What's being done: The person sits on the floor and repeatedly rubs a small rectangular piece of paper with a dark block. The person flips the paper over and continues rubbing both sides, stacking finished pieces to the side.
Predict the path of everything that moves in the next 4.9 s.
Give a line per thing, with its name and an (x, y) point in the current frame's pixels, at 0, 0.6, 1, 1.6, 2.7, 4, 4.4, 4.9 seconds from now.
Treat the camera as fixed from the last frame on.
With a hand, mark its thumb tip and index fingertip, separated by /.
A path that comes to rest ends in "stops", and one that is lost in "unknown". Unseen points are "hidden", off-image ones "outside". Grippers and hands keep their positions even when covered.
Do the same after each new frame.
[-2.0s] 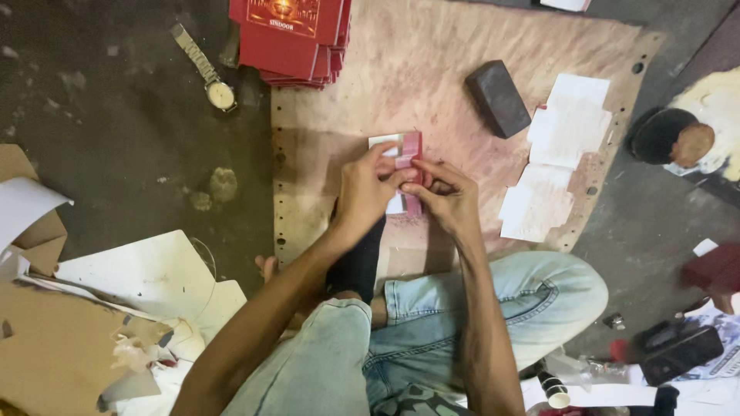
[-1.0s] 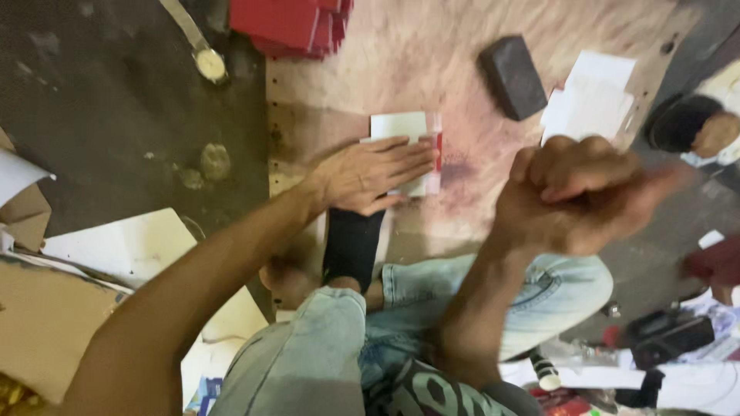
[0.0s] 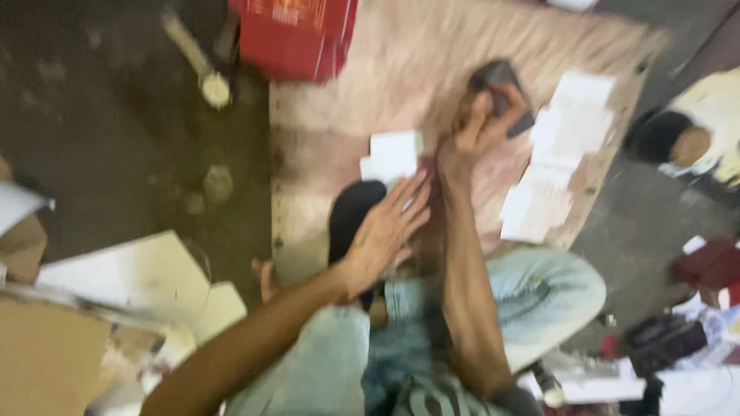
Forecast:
dark rectangular block: (499, 90) (499, 90) (499, 90) (431, 153) (455, 109) (492, 94) stops
bunch of red-and-white paper box blanks: (392, 164) (408, 168) (409, 165) (397, 167) (404, 168) (371, 198) (377, 201) (408, 165)
left hand: (409, 261)/(437, 201) (420, 207)/(436, 147) (422, 210)/(445, 148) (410, 216)/(391, 144) (400, 193)/(390, 156) (338, 225)/(359, 192) (344, 231)/(370, 199) (387, 200)/(396, 169)
right hand: (501, 120)/(495, 113) (419, 203)/(437, 171) (454, 144)/(486, 114) (442, 150)/(469, 124) (452, 141)/(461, 111) (402, 234)/(404, 164) (391, 241)/(422, 175) (430, 173)/(438, 170)

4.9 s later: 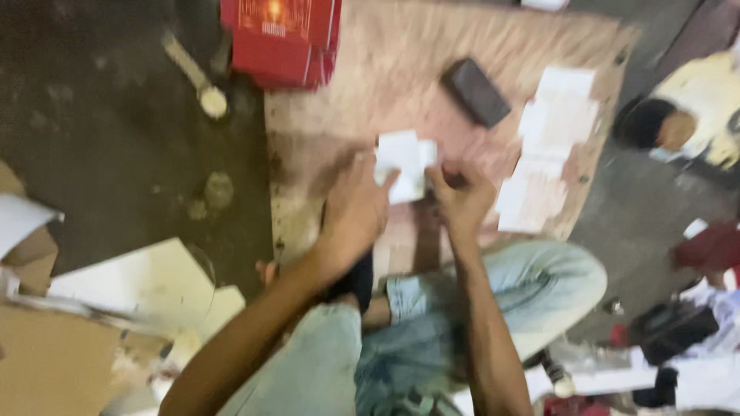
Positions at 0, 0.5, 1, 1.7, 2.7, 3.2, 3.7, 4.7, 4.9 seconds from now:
dark rectangular block: (476, 92) (476, 92) (476, 92) (476, 92) (476, 92) (476, 92) (476, 92) (439, 149) (426, 155)
bunch of red-and-white paper box blanks: (402, 166) (377, 171) (391, 169) (389, 167) (398, 169) (390, 163) (392, 165) (387, 162) (384, 160)
left hand: (384, 201)/(391, 170) (370, 182)/(359, 172) (392, 187)/(385, 160) (410, 176)/(385, 146) (412, 173)/(389, 146) (394, 230)/(417, 183) (396, 231)/(416, 178) (398, 224)/(398, 186) (398, 223)/(393, 192)
right hand: (425, 173)/(432, 170) (371, 195)/(375, 182) (395, 202)/(399, 172) (449, 86)/(455, 73) (455, 147)/(445, 152) (408, 182)/(420, 167) (463, 152)/(492, 127) (434, 152)/(457, 134) (430, 153)/(459, 132)

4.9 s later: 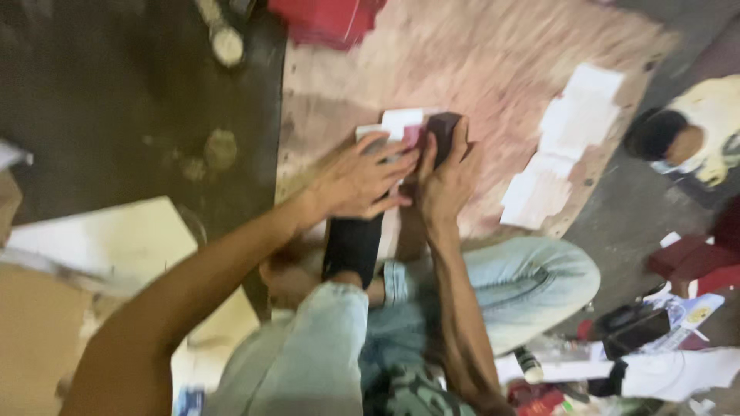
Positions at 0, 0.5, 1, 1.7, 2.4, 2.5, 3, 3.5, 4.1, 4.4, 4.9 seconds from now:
dark rectangular block: (442, 139) (436, 140) (461, 104) (514, 66) stops
bunch of red-and-white paper box blanks: (398, 139) (401, 141) (404, 144) (413, 152) (379, 185) (388, 188) (421, 152) (391, 152) (404, 151) stops
left hand: (405, 205)/(403, 172) (395, 204)/(396, 169) (421, 185)/(400, 130) (395, 159)/(389, 128) (346, 202)/(381, 172) (349, 205)/(384, 173) (389, 177)/(412, 147) (391, 164)/(383, 150) (414, 165)/(396, 149) (421, 159)/(403, 152) (421, 153)/(402, 141)
right hand: (447, 137)/(478, 119) (431, 140)/(461, 119) (449, 121)/(472, 89) (437, 185)/(463, 150) (394, 225)/(425, 145) (397, 219)/(435, 160) (441, 166)/(452, 160) (393, 176)/(395, 167) (414, 186)/(424, 148) (444, 183)/(439, 134) (525, 116)/(542, 99)

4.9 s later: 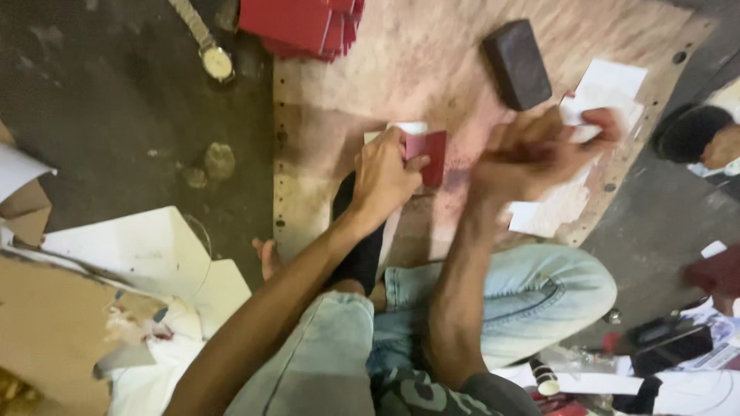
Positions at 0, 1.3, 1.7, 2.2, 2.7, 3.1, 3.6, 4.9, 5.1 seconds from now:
dark rectangular block: (517, 65) (517, 65) (517, 65) (514, 57) (447, 143) (461, 148) (436, 139) (502, 81) (502, 81)
bunch of red-and-white paper box blanks: (412, 155) (409, 154) (407, 158) (410, 157) (396, 151) (400, 155) (393, 154) outside outside
bunch of red-and-white paper box blanks: (291, 15) (291, 15) (291, 15) (291, 15) (291, 15) (291, 15) (291, 15) outside outside
left hand: (425, 156)/(405, 145) (397, 224)/(428, 176) (402, 226)/(424, 167) (406, 220)/(419, 168) (404, 214)/(407, 175) (400, 217)/(409, 170) (394, 214)/(401, 170) (340, 59)/outside (318, 50)/(310, 13)
right hand: (528, 120)/(547, 100) (439, 164)/(460, 157) (506, 134)/(513, 121) (484, 68)/(539, 29) (441, 150)/(473, 127) (446, 148)/(475, 125) (438, 151)/(462, 124) outside outside

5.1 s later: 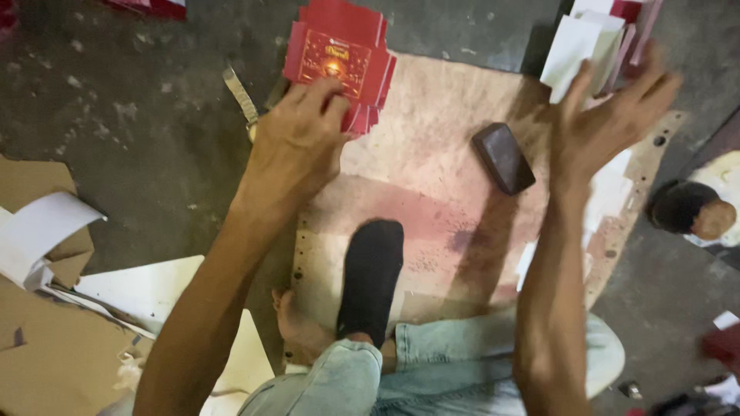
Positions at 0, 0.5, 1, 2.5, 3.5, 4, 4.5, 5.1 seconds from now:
bunch of red-and-white paper box blanks: (335, 65) (353, 89) (425, 217) (423, 219) (413, 218) (417, 216) (418, 217) (414, 210)
left hand: (347, 133)/(343, 107) (342, 143)/(328, 102) (408, 223)/(418, 197) (395, 244)/(412, 213) (415, 235)/(422, 207) (416, 262)/(447, 227) (417, 259)/(445, 224) (427, 282)/(451, 242)
right hand: (573, 79)/(612, 59) (354, 149)/(358, 139) (433, 223)/(465, 191) (444, 222)/(454, 216) (427, 230)/(433, 203) (456, 222)/(458, 197) (518, 221)/(539, 206) (618, 238)/(629, 219)

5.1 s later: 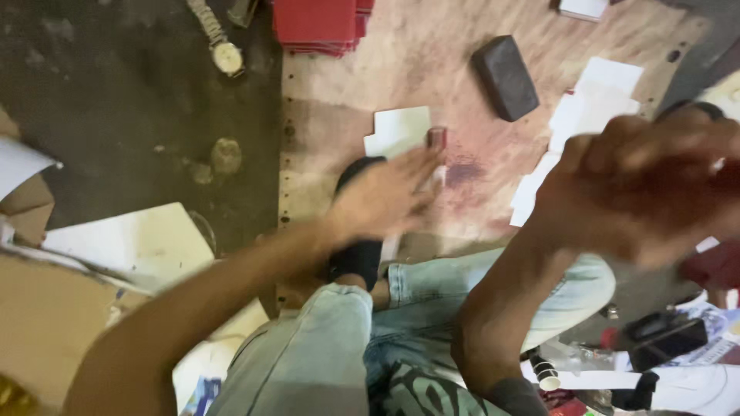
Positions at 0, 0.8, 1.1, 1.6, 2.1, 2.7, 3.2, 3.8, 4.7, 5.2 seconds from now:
dark rectangular block: (505, 77) (505, 77) (505, 77) (505, 77) (441, 133) (435, 127) (503, 71) (514, 65) stops
bunch of red-and-white paper box blanks: (405, 141) (410, 148) (414, 146) (412, 145) (406, 145) (406, 146) (413, 146) (396, 138) (388, 182) (423, 148)
left hand: (418, 218)/(443, 176) (413, 192)/(408, 148) (425, 188)/(443, 125) (422, 195)/(438, 129) (412, 195)/(401, 123) (405, 192)/(387, 113) (405, 160)/(398, 121) (403, 170)/(398, 134) (355, 209)/(385, 181) (395, 175)/(413, 144)
right hand: (630, 148)/(643, 127) (429, 152)/(437, 139) (430, 175)/(450, 145) (468, 89)/(506, 55) (449, 131)/(479, 108) (427, 139)/(456, 106) (470, 117)/(486, 84) (411, 172)/(421, 136) (405, 226)/(423, 150) (439, 159)/(451, 155)

